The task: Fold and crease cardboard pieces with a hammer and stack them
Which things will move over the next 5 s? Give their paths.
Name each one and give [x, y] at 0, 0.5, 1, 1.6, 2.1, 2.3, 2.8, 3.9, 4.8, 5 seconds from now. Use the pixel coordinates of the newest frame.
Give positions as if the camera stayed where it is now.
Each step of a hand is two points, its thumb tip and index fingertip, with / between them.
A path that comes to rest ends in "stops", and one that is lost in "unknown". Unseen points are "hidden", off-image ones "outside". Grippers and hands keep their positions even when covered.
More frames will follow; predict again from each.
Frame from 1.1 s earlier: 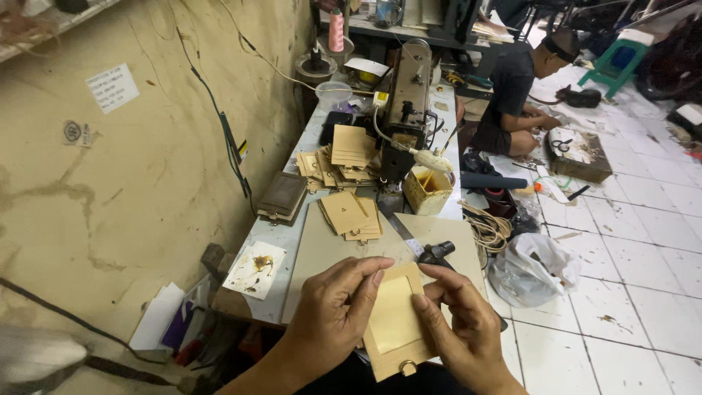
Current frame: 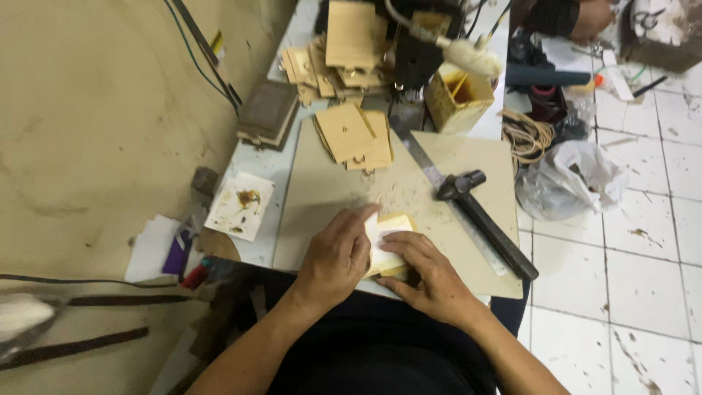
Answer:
tan card holder with white lining: [388, 242] [371, 235] [376, 238] [372, 236] [376, 236] [376, 234] [383, 235] [391, 236] [379, 257] [381, 256]
left hand: [362, 232]/[376, 207] [356, 247]/[364, 234] [366, 280]/[371, 253] [369, 270]/[366, 251] [374, 265]/[366, 250] [374, 264]/[367, 249] [383, 259]/[374, 238] [400, 255]/[380, 240] [358, 250]/[355, 240] [359, 249]/[356, 238]
right hand: [378, 283]/[380, 247] [377, 268]/[374, 263] [379, 269]/[379, 266] [375, 268]/[382, 262] [387, 266]/[391, 262] [392, 263]/[394, 258] [398, 260]/[400, 259] [415, 258]/[415, 252] [379, 232]/[378, 237] [378, 232]/[376, 237]

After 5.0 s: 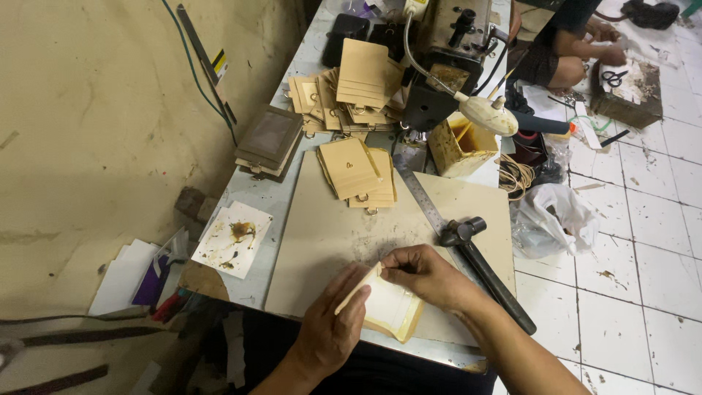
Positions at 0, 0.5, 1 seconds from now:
tan card holder with white lining: [384, 303] [374, 284] [374, 279]
left hand: [362, 296]/[364, 286] [364, 266]/[383, 255] [381, 289]/[378, 266]
right hand: [379, 275]/[378, 280] [387, 263]/[395, 271] [385, 265]/[375, 258]

